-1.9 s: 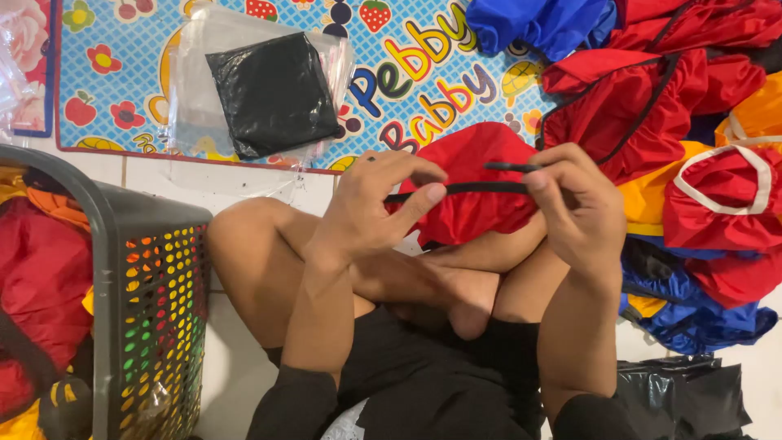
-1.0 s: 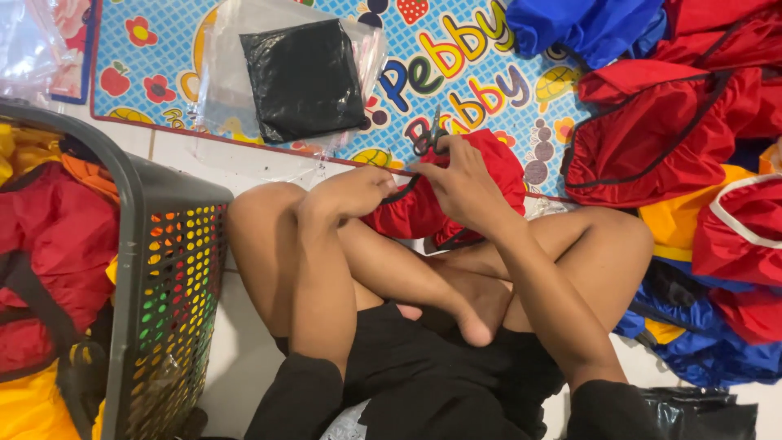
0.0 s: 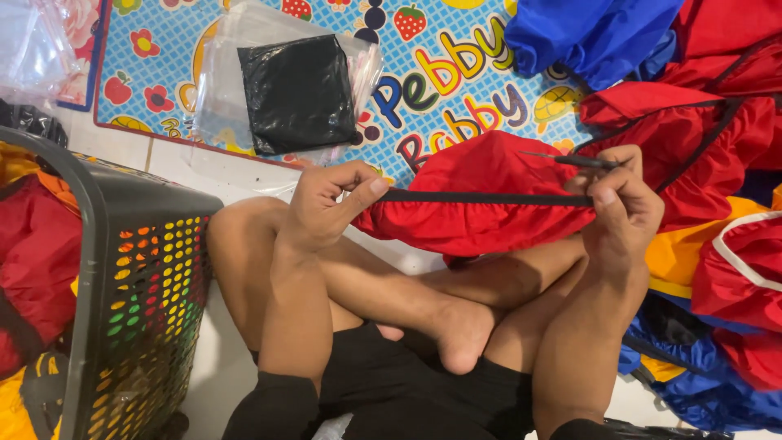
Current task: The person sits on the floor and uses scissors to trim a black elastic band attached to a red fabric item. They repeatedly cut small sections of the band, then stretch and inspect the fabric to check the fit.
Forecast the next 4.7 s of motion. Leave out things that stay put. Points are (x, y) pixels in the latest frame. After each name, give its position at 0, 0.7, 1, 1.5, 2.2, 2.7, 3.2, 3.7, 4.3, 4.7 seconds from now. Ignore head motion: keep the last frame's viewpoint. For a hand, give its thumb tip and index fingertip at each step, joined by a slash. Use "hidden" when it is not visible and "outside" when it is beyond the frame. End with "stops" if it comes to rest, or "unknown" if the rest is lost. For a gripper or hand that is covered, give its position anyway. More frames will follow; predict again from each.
red fabric cover with black elastic trim: (477, 198) (476, 193) (478, 193) (470, 197) (470, 193) (468, 191) (460, 187) (456, 191) (460, 188) (464, 194)
small black-handled scissors: (574, 160) (559, 167) (547, 168) (543, 166) (527, 168) (516, 168) (542, 161) (488, 167) (493, 165) (523, 177)
left hand: (382, 180)/(373, 203) (402, 197)/(398, 212) (430, 198)/(431, 200) (408, 178)/(405, 210) (422, 178)/(413, 198) (443, 182)/(428, 201) (391, 162)/(378, 190) (422, 169)/(406, 188) (427, 173)/(408, 197) (389, 170)/(367, 196)
right hand: (601, 188)/(593, 198) (587, 200)/(579, 208) (572, 197)/(566, 206) (570, 194)/(562, 202) (553, 194)/(543, 206) (527, 198)/(522, 207) (555, 193)/(549, 203) (498, 190)/(493, 197) (497, 191)/(493, 189) (551, 200)/(546, 211)

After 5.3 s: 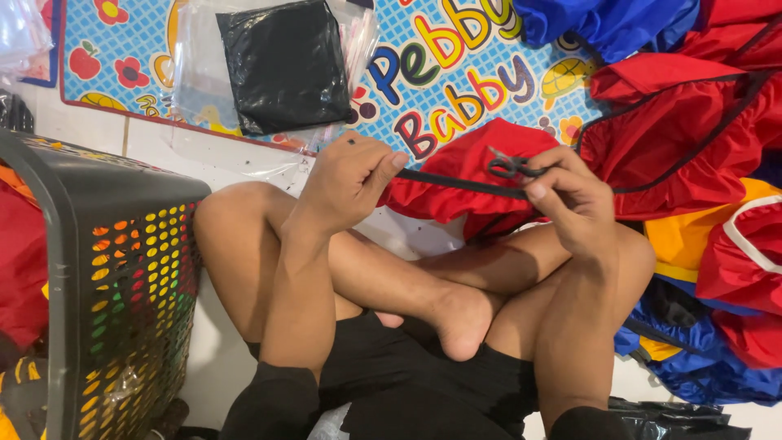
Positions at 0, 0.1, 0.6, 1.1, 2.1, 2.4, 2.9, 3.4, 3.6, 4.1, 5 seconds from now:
red fabric cover with black elastic trim: (470, 177) (476, 176) (471, 168) (474, 175) (488, 179) (478, 178) (464, 170) (447, 197) (446, 198) (456, 218) (456, 210)
small black-handled scissors: (510, 164) (486, 169) (483, 164) (479, 155) (539, 162) (493, 167) (466, 163) (475, 165) (472, 152) (496, 165) (472, 164)
left hand: (401, 155)/(384, 184) (420, 163)/(396, 185) (450, 159)/(463, 127) (448, 169)/(446, 177) (391, 156)/(381, 181) (417, 156)/(402, 179) (463, 183)/(449, 179) (438, 160)/(437, 173) (450, 171)/(448, 185) (455, 188)/(463, 186) (452, 188)/(454, 196)
right hand: (532, 186)/(529, 197) (505, 188)/(503, 199) (486, 177)/(486, 186) (483, 178)/(483, 179) (585, 179)/(574, 200) (519, 182)/(515, 197) (464, 183)/(464, 178) (476, 181)/(479, 169) (456, 203)/(482, 169) (509, 154)/(483, 172) (492, 191)/(486, 202)

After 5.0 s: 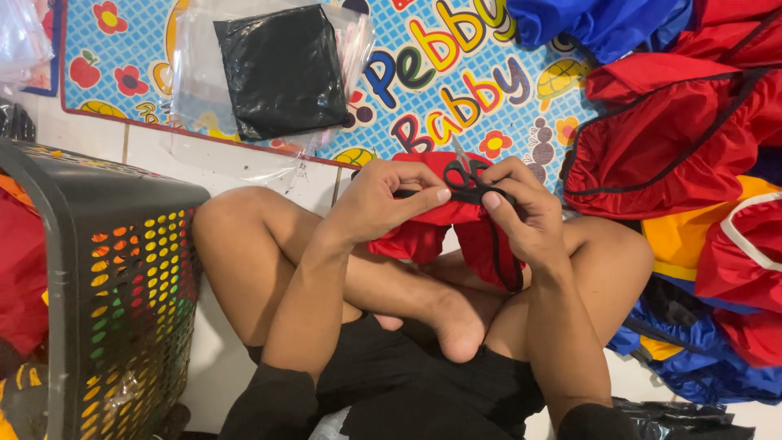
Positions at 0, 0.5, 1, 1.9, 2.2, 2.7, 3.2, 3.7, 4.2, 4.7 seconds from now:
red fabric cover with black elastic trim: (450, 214) (454, 214) (459, 215) (397, 266) (392, 260) (399, 263) (389, 224) (390, 213) (369, 194) (417, 258)
small black-handled scissors: (466, 169) (465, 178) (487, 175) (531, 208) (537, 256) (530, 310) (503, 301) (486, 285) (496, 283) (491, 274)
left hand: (445, 193)/(448, 200) (445, 205)/(456, 205) (453, 205)/(464, 199) (405, 239)/(418, 237) (431, 263)/(417, 249) (439, 282)/(439, 260) (440, 263)/(443, 253) (423, 247)/(427, 246) (424, 239)/(436, 242) (429, 250)/(413, 222)
right hand: (486, 194)/(480, 206) (504, 203)/(503, 222) (493, 209)/(498, 211) (560, 218)/(541, 174) (552, 286)/(541, 255) (476, 343)/(538, 266) (495, 313)/(506, 276) (478, 311)/(490, 264) (480, 284)/(503, 237) (488, 298)/(523, 256)

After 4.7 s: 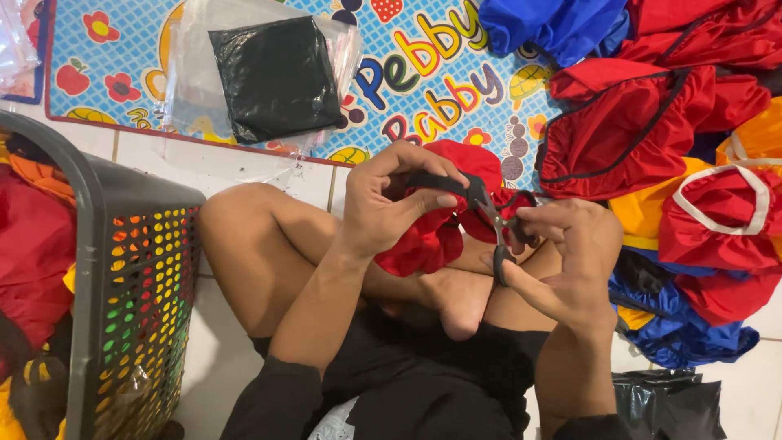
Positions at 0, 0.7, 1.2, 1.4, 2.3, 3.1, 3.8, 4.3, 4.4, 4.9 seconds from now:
red fabric cover with black elastic trim: (446, 208) (437, 194) (428, 191) (428, 191) (433, 197) (423, 201) (414, 157) (412, 153) (411, 153) (406, 150)
small black-handled scissors: (501, 232) (499, 225) (496, 224) (495, 223) (523, 220) (501, 226) (503, 226) (490, 225) stops
left hand: (457, 200)/(441, 176) (458, 198)/(460, 188) (458, 199)/(459, 188) (460, 200)/(460, 189) (464, 218)/(469, 206) (466, 220)/(476, 207) (461, 196)/(455, 196) (458, 182)/(451, 193) (456, 183)/(452, 190) (447, 181)/(444, 184)
right hand: (499, 255)/(529, 212) (502, 249)/(501, 205) (501, 250)/(498, 206) (500, 245)/(497, 205) (521, 243)/(528, 203) (503, 246)/(502, 207) (504, 239)/(509, 214) (490, 244)/(496, 210) (489, 244)/(498, 211) (483, 248)/(501, 204)

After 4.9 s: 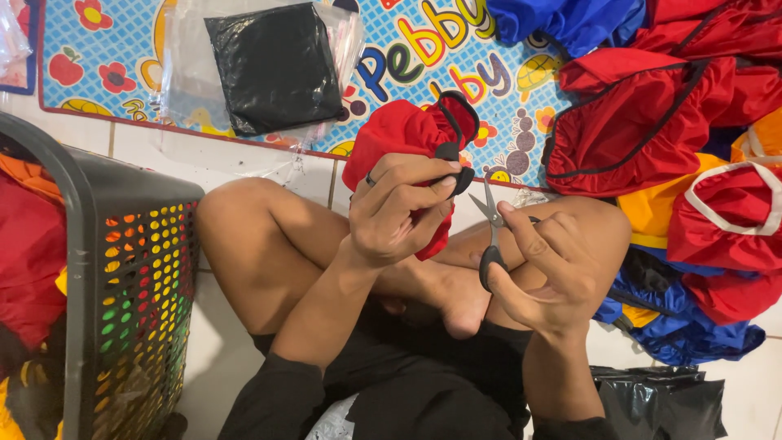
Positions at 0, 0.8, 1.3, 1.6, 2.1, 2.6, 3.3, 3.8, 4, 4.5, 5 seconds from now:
red fabric cover with black elastic trim: (407, 153) (406, 160) (419, 172) (394, 142) (407, 162) (395, 150) (422, 166) (442, 223) (436, 201) (426, 194) (421, 194)
small black-handled scissors: (496, 226) (514, 212) (485, 223) (482, 222) (474, 222) (473, 220) (517, 221) (522, 230) (527, 227) (518, 221) (511, 217)
left hand: (450, 186)/(446, 189) (453, 193)/(448, 191) (452, 186)/(445, 182) (448, 182)/(446, 182) (447, 168)/(443, 177) (446, 164)/(443, 176) (463, 191)/(459, 188) (461, 200)/(465, 189) (467, 209)/(469, 196) (470, 214)/(473, 200) (470, 216)/(471, 198)
right hand: (486, 252)/(506, 207) (488, 225)/(535, 190) (486, 251)/(499, 214) (479, 248)/(498, 211) (465, 244)/(486, 208) (464, 247)/(485, 208) (496, 228)/(536, 193) (516, 245)/(523, 197) (521, 239)/(535, 197) (518, 226)/(529, 201) (517, 218)/(517, 199)

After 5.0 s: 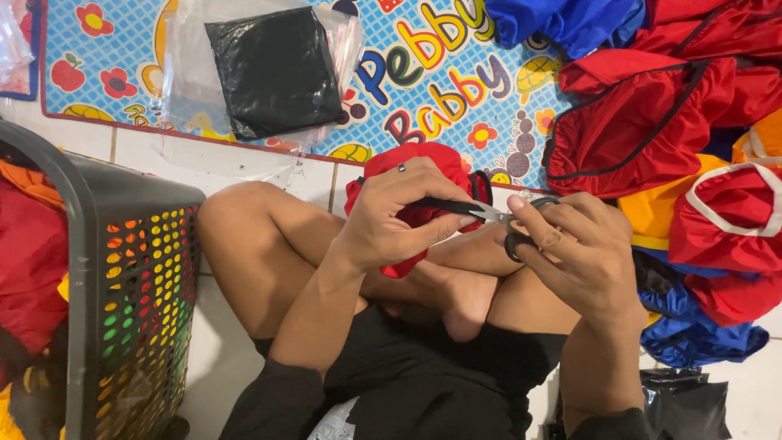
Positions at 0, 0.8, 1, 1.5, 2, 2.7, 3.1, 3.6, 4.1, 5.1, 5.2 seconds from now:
red fabric cover with black elastic trim: (418, 198) (422, 203) (418, 199) (416, 202) (419, 199) (444, 194) (429, 190) (436, 198) (425, 185) (444, 189) (445, 189)
small black-handled scissors: (508, 220) (513, 243) (506, 240) (499, 225) (494, 218) (505, 218) (500, 213) (503, 234) (508, 210) (538, 195) (543, 182)
left hand: (466, 219)/(468, 202) (466, 220)/(466, 206) (467, 218)/(468, 205) (461, 219)/(463, 204) (461, 221)/(463, 204) (454, 202)/(454, 188) (452, 206)/(454, 190) (452, 204)/(449, 191) (449, 205)/(448, 189) (432, 166)/(432, 134) (419, 161)/(428, 136)
right hand: (514, 221)/(514, 202) (520, 255)/(504, 223) (507, 259)/(505, 215) (501, 231)/(501, 208) (507, 225)/(499, 204) (506, 241)/(513, 190) (502, 221)/(502, 193) (505, 253)/(506, 206) (512, 218)/(513, 192) (513, 211)/(535, 164) (544, 197)/(558, 149)

